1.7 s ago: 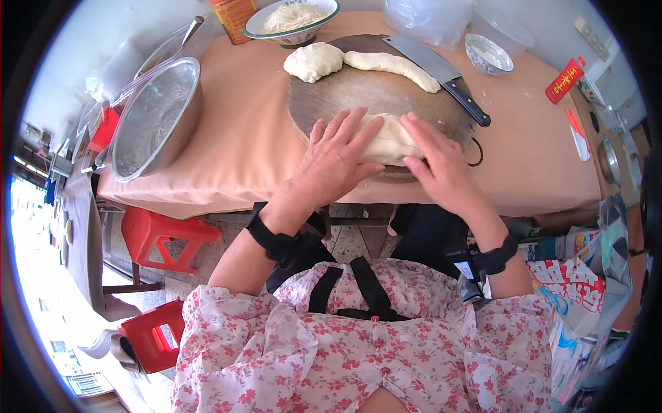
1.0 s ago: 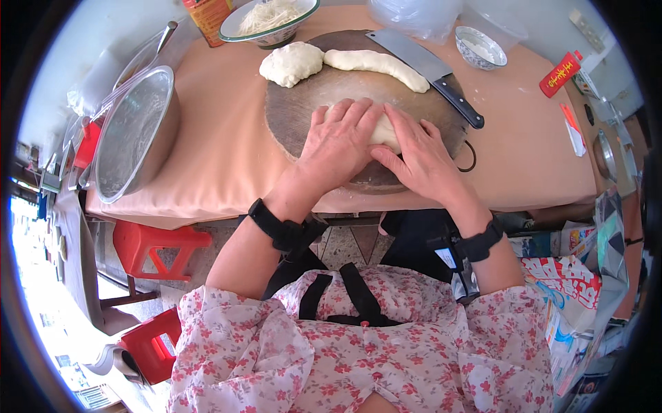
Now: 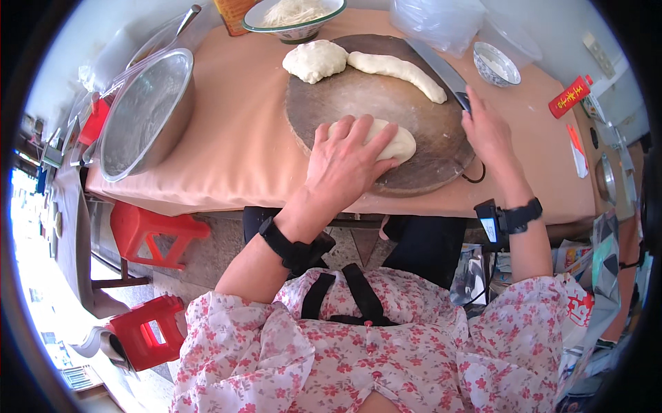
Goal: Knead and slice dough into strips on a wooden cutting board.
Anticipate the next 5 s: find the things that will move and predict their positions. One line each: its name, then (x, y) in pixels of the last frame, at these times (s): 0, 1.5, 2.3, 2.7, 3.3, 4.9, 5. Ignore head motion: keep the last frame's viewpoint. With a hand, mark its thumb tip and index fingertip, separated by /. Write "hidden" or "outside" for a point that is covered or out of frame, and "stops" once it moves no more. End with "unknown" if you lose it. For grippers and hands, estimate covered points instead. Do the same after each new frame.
folded block of dough: (379, 140) (375, 144) (369, 147) (370, 145) (372, 144) (365, 147) (366, 146)
cleaver with black handle: (443, 71) (388, 154) (350, 121) (392, 132) (396, 152) (391, 151) (385, 148)
left hand: (391, 163)/(393, 128) (370, 183)/(387, 166) (375, 176)/(391, 156) stops
right hand: (467, 114)/(469, 89) (456, 204)/(449, 169) (418, 156)/(415, 142) (450, 167)/(445, 153) (467, 206)/(460, 172) (468, 202)/(456, 174) (465, 201)/(451, 172)

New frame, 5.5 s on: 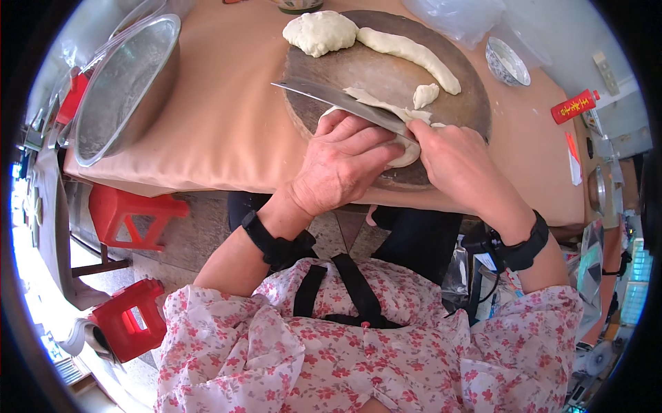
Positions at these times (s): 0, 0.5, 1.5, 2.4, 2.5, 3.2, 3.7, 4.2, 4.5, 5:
cleaver with black handle: (350, 104) (424, 122) (385, 131) (422, 129) (425, 125) (404, 149) (349, 108) (378, 117) (425, 119) (403, 143)
left hand: (375, 165)/(399, 148) (376, 163)/(398, 143) (373, 167)/(393, 148) (375, 167)/(393, 145) (371, 164)/(391, 144) (370, 165)/(387, 150) stops
right hand: (430, 146)/(423, 136) (474, 177)/(469, 157) (457, 187)/(448, 164) (474, 176)/(467, 158) (479, 181)/(471, 162) (475, 207)/(467, 183) (428, 154)/(423, 143) (448, 160)/(442, 146) (479, 180)/(472, 162) (478, 208)/(470, 186)

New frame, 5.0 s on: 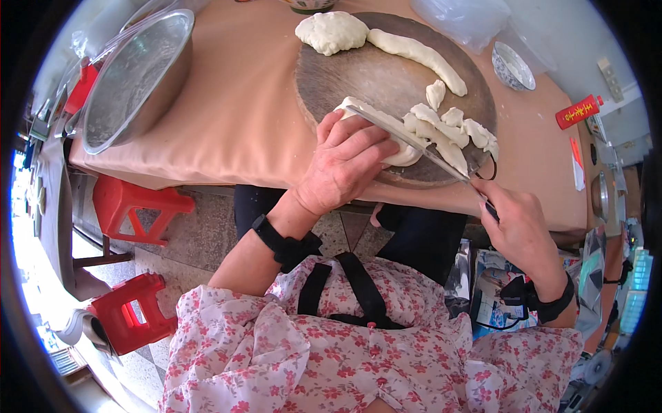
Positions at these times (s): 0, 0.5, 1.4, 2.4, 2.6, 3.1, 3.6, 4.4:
cleaver with black handle: (412, 142) (386, 130) (410, 119) (469, 83) (433, 128) (446, 124) (469, 102) (411, 107)
right hand: (484, 209)/(477, 187) (463, 189)/(455, 170) (470, 172)/(471, 157) (499, 166)/(504, 147) (476, 206)/(482, 182) (485, 191)/(487, 174) (498, 184)/(503, 166) (460, 179)/(467, 159)

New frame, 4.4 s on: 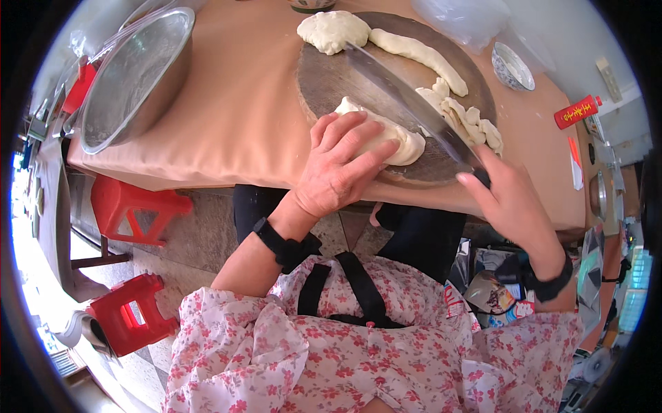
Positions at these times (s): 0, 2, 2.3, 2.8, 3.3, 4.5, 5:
cleaver with black handle: (416, 107) (345, 98) (367, 109) (430, 119) (420, 154) (333, 99) (426, 112)
right hand: (464, 180)/(471, 160) (417, 147)/(412, 132) (442, 160)/(439, 148) (488, 193)/(486, 171) (485, 221)/(484, 202) (412, 141)/(406, 128) (478, 182)/(480, 163)

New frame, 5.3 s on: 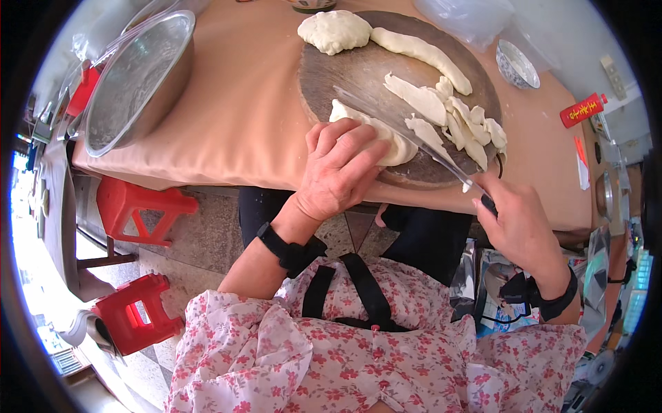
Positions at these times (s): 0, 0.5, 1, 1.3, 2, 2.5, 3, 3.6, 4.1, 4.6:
cleaver with black handle: (405, 134) (415, 154) (391, 142) (360, 120) (393, 89) (462, 70) (473, 130) (516, 138) (531, 150) (518, 151)
flat dough strip: (429, 138) (429, 138) (429, 138) (429, 138) (429, 138) (429, 138) (429, 138) (435, 178) (420, 51) (376, 74)
left hand: (372, 167)/(388, 143) (371, 168)/(388, 146) (369, 169)/(389, 153) (372, 169)/(389, 154) (375, 170)/(389, 146) (373, 168)/(385, 142) (407, 168)/(425, 138) (415, 184)/(443, 173) (423, 37)/(419, 34) (418, 72)/(430, 38)
right hand: (478, 201)/(476, 184) (479, 213)/(476, 196) (468, 206)/(462, 186) (438, 177)/(432, 159) (450, 142)/(450, 125) (483, 142)/(478, 132) (497, 177)/(491, 180) (521, 198)/(514, 194) (529, 220)/(521, 210) (516, 224)/(510, 209)

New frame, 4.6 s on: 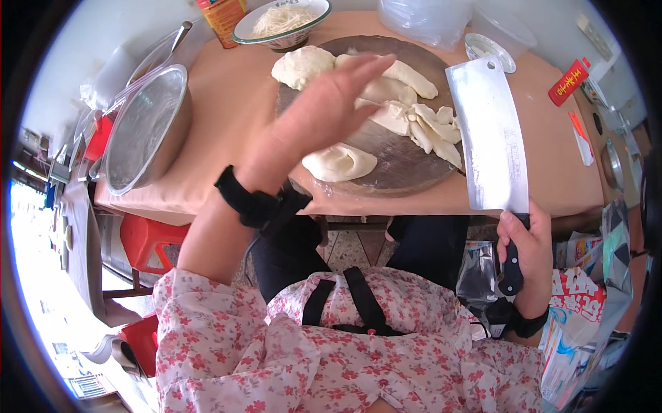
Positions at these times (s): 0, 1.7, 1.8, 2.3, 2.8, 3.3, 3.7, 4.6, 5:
folded block of dough: (338, 163) (330, 157) stops
cleaver with black handle: (492, 139) (364, 163) (347, 152) (325, 138) (375, 141) (373, 162) (348, 155) (359, 124) (368, 151)
left hand: (372, 89)/(377, 54) (360, 191)/(360, 169) (360, 191)/(361, 169) (361, 186)/(360, 165) (357, 183)/(357, 163) (358, 183)/(358, 165) (355, 184)/(355, 167) stops
right hand: (502, 214)/(496, 200) (436, 220)/(427, 191) (418, 202)/(413, 181) (394, 178)/(401, 166) (446, 205)/(446, 186) (446, 227)/(448, 208) (429, 216)/(423, 193) (416, 172)/(425, 155) (436, 208)/(435, 187)

